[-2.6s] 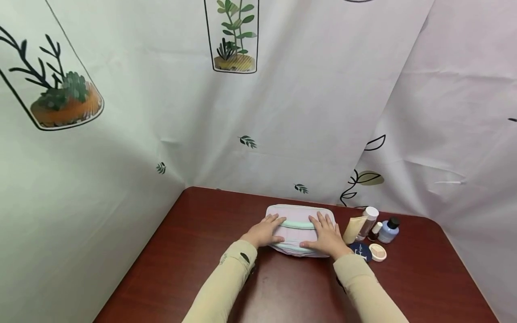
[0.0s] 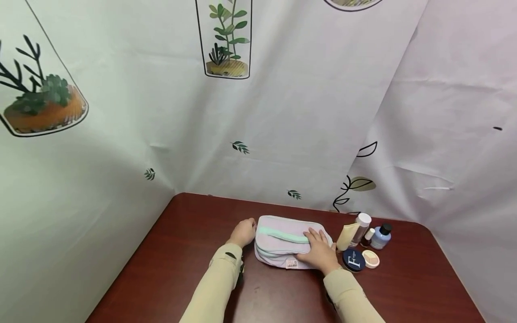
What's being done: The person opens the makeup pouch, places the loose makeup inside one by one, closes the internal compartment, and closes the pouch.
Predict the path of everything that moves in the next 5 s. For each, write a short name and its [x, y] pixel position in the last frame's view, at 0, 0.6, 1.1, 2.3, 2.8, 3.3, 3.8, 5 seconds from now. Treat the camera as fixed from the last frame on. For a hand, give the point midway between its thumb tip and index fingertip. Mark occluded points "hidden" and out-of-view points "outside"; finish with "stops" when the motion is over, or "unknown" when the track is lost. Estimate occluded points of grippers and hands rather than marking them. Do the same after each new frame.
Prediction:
left hand: [252, 230] [248, 238] [247, 249] [247, 238] [249, 236] [254, 235] [258, 236] [265, 240]
right hand: [298, 247] [298, 247] [297, 245] [311, 268] [306, 276] [303, 272] [295, 276] [292, 271]

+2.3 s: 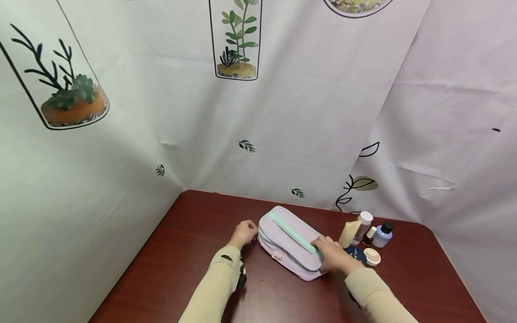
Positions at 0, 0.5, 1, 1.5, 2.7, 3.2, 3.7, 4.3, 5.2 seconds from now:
left hand: [252, 234] [254, 231] [259, 231] [262, 231] [269, 235] [270, 242] [269, 257] [267, 254] [260, 248]
right hand: [314, 263] [309, 270] [305, 267] [298, 271] [295, 266] [294, 260] [293, 257] [305, 260] [298, 256]

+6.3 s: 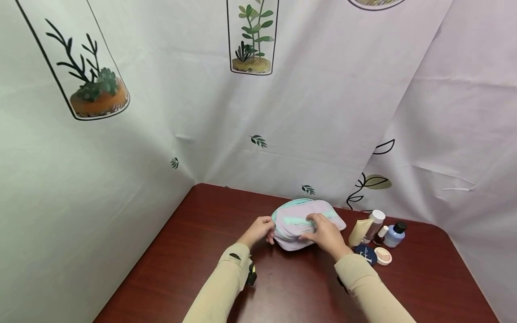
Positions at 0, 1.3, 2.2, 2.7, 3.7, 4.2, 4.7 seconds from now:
lilac makeup pouch with mint lining: [306, 224] [307, 222] [307, 219] [310, 222] [304, 236] [302, 240] [303, 247]
left hand: [270, 232] [280, 239] [295, 238] [279, 237] [266, 227] [262, 226] [264, 220]
right hand: [301, 231] [307, 221] [304, 221] [308, 224] [304, 244] [311, 245] [322, 239]

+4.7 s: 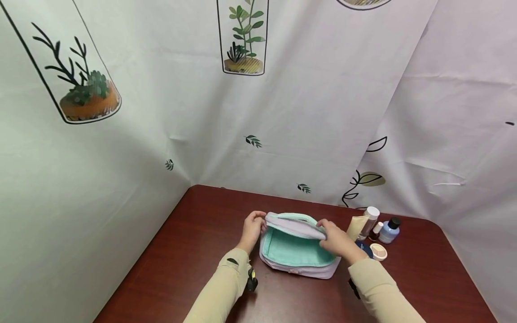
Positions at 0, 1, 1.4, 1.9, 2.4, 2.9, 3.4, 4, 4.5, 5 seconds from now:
small brown dropper bottle with white cap: [376, 231] [376, 231] [376, 231] [376, 231] [376, 232] [377, 234] [390, 220] [378, 210] [361, 204] [328, 204]
left hand: [260, 220] [265, 206] [266, 207] [267, 207] stops
right hand: [318, 237] [321, 214] [336, 204] [395, 216] [380, 231] [383, 229] [398, 212] [384, 198] [365, 194] [330, 193]

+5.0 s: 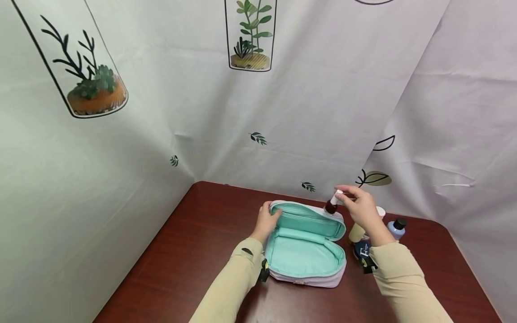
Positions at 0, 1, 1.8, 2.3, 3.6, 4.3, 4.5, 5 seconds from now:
small brown dropper bottle with white cap: [334, 203] [303, 210] [296, 214] [290, 215] [285, 219] stops
right hand: [335, 192] [306, 207] [297, 211] [290, 213] [285, 222] [292, 221] [297, 218] [324, 231]

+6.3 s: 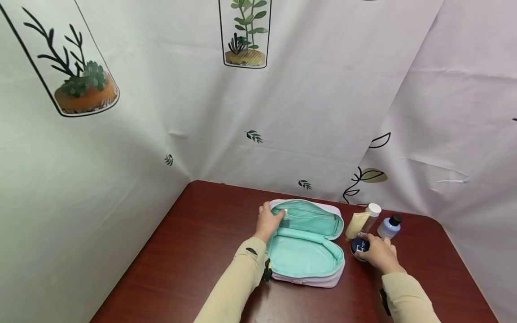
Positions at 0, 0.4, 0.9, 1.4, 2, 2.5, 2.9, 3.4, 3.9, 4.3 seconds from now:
round navy powder compact: [360, 248] [358, 249] [352, 248] [339, 236] [318, 215] [307, 214] [305, 215] [304, 215] [300, 219] [298, 221]
right hand: [359, 249] [356, 253] [347, 249] [335, 233] [321, 215] [307, 215] [304, 217] [303, 215] [301, 220] [301, 225]

